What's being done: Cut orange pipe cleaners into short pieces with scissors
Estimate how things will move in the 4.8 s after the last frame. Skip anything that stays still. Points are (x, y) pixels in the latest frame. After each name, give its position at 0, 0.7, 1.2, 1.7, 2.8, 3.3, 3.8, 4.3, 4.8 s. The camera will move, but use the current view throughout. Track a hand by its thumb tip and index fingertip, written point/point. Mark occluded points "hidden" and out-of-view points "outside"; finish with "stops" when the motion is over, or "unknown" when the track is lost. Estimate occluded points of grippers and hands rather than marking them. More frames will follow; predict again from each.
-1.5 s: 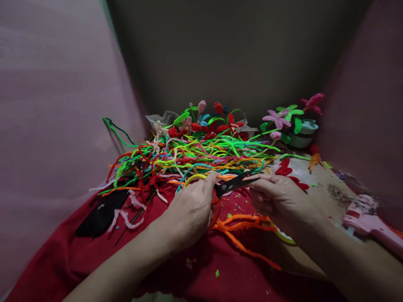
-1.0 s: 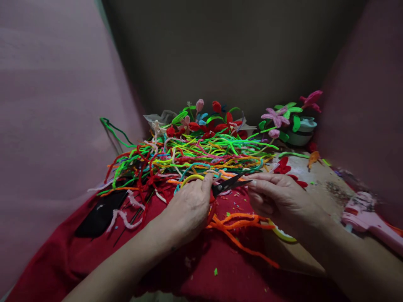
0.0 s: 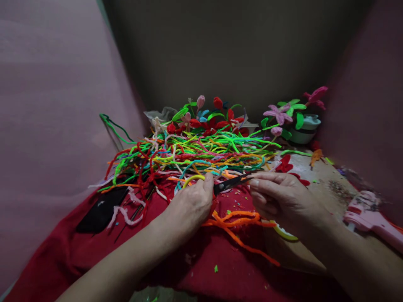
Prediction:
scissors with red and yellow handles: (219, 188) (194, 167) (192, 167) (200, 175) (209, 170) (218, 188) stops
orange pipe cleaner: (227, 174) (218, 173) (213, 174) (210, 176) (218, 177) (231, 168) (230, 170) (229, 174) (228, 176)
left hand: (200, 194)/(211, 180) (222, 182)/(212, 163) (223, 183)/(213, 162) (227, 185)/(213, 168) (222, 179)/(220, 182) (205, 196)/(214, 183) (203, 192)/(212, 179) (201, 192)/(211, 180) (200, 193)/(211, 183)
right hand: (248, 184)/(258, 196) (229, 191)/(237, 205) (233, 190)/(244, 203) (229, 193)/(238, 204) (233, 188)/(238, 196) (248, 179)/(258, 188) (247, 181)/(259, 189) (250, 183)/(258, 189) (250, 185)/(255, 188)

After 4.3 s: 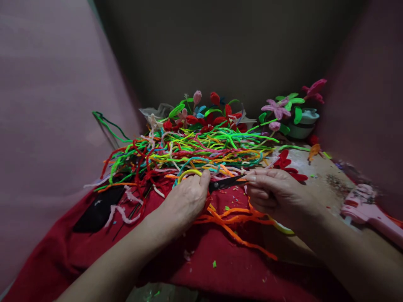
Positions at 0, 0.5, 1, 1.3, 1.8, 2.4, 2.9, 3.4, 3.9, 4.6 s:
scissors with red and yellow handles: (215, 185) (215, 186) (202, 169) (175, 159) (146, 148) (191, 162) (194, 167) (189, 166) (213, 180) (215, 188)
orange pipe cleaner: (226, 170) (224, 172) (220, 170) (202, 176) (183, 166) (186, 157) (189, 149) (191, 159) (172, 171) (166, 158)
left hand: (199, 189)/(208, 177) (198, 191)/(208, 180) (224, 185)/(216, 172) (208, 173)/(195, 160) (179, 157)/(167, 148) (215, 173)/(199, 147) (218, 177)/(207, 160) (216, 175)/(204, 161) (213, 191)/(216, 173) (204, 192)/(211, 188)
right hand: (247, 179)/(255, 184) (247, 181)/(252, 184) (236, 184)/(239, 192) (227, 193)/(231, 207) (237, 184)/(241, 198) (235, 181)/(233, 191) (229, 199)/(231, 209) (234, 197)/(237, 204) (236, 182)/(242, 192) (242, 185)/(247, 191)

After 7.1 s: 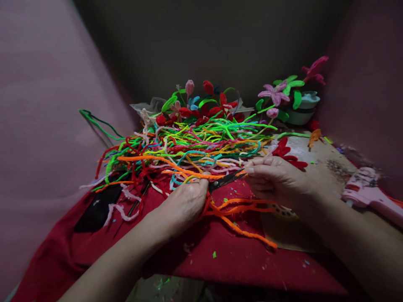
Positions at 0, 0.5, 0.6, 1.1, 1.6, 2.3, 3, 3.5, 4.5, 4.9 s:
scissors with red and yellow handles: (214, 185) (215, 186) (215, 186) (215, 187) (215, 190) (215, 191) (216, 192) (213, 187) (198, 172) (201, 171)
orange pipe cleaner: (176, 168) (179, 168) (181, 169) (177, 169) (177, 169) (175, 168) (172, 172) (173, 163) (178, 138) (185, 130)
left hand: (200, 193)/(205, 195) (198, 195)/(203, 196) (198, 195)/(203, 197) (199, 196)/(204, 197) (201, 197)/(204, 202) (197, 197)/(203, 201) (198, 197)/(202, 202) (199, 199)/(206, 196) (221, 179)/(209, 164) (224, 179)/(215, 161)
right hand: (244, 172)/(259, 177) (246, 173)/(262, 176) (246, 174)/(260, 176) (246, 175)/(258, 177) (247, 180)/(258, 181) (249, 182)/(259, 182) (248, 179)/(257, 182) (245, 176)/(254, 178) (225, 188)/(233, 202) (226, 191)/(228, 196)

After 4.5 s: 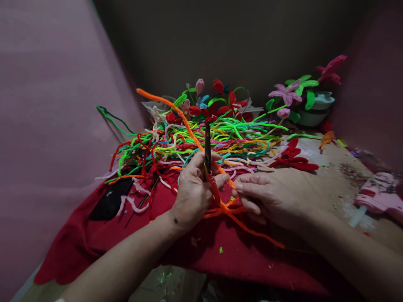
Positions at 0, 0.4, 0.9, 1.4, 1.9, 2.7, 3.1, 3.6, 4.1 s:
scissors with red and yellow handles: (208, 168) (212, 167) (213, 169) (212, 166) (207, 163) (212, 174) (197, 164) (175, 154) (179, 170)
orange pipe cleaner: (191, 134) (198, 127) (204, 128) (206, 149) (202, 149) (208, 138) (200, 151) (227, 132) (240, 86)
left hand: (231, 176)/(220, 161) (235, 176)/(225, 158) (230, 180)/(221, 163) (236, 177)/(224, 165) (229, 173)/(220, 162) (235, 183)/(227, 162) (221, 168)/(211, 151) (180, 165)/(177, 160) (174, 178)/(179, 170)
right hand: (234, 185)/(242, 199) (235, 188)/(237, 193) (234, 194)/(236, 201) (232, 190)/(234, 197) (236, 185)/(229, 193) (234, 191)/(238, 199) (233, 198)/(238, 205) (256, 161)/(256, 166) (255, 164)/(255, 173)

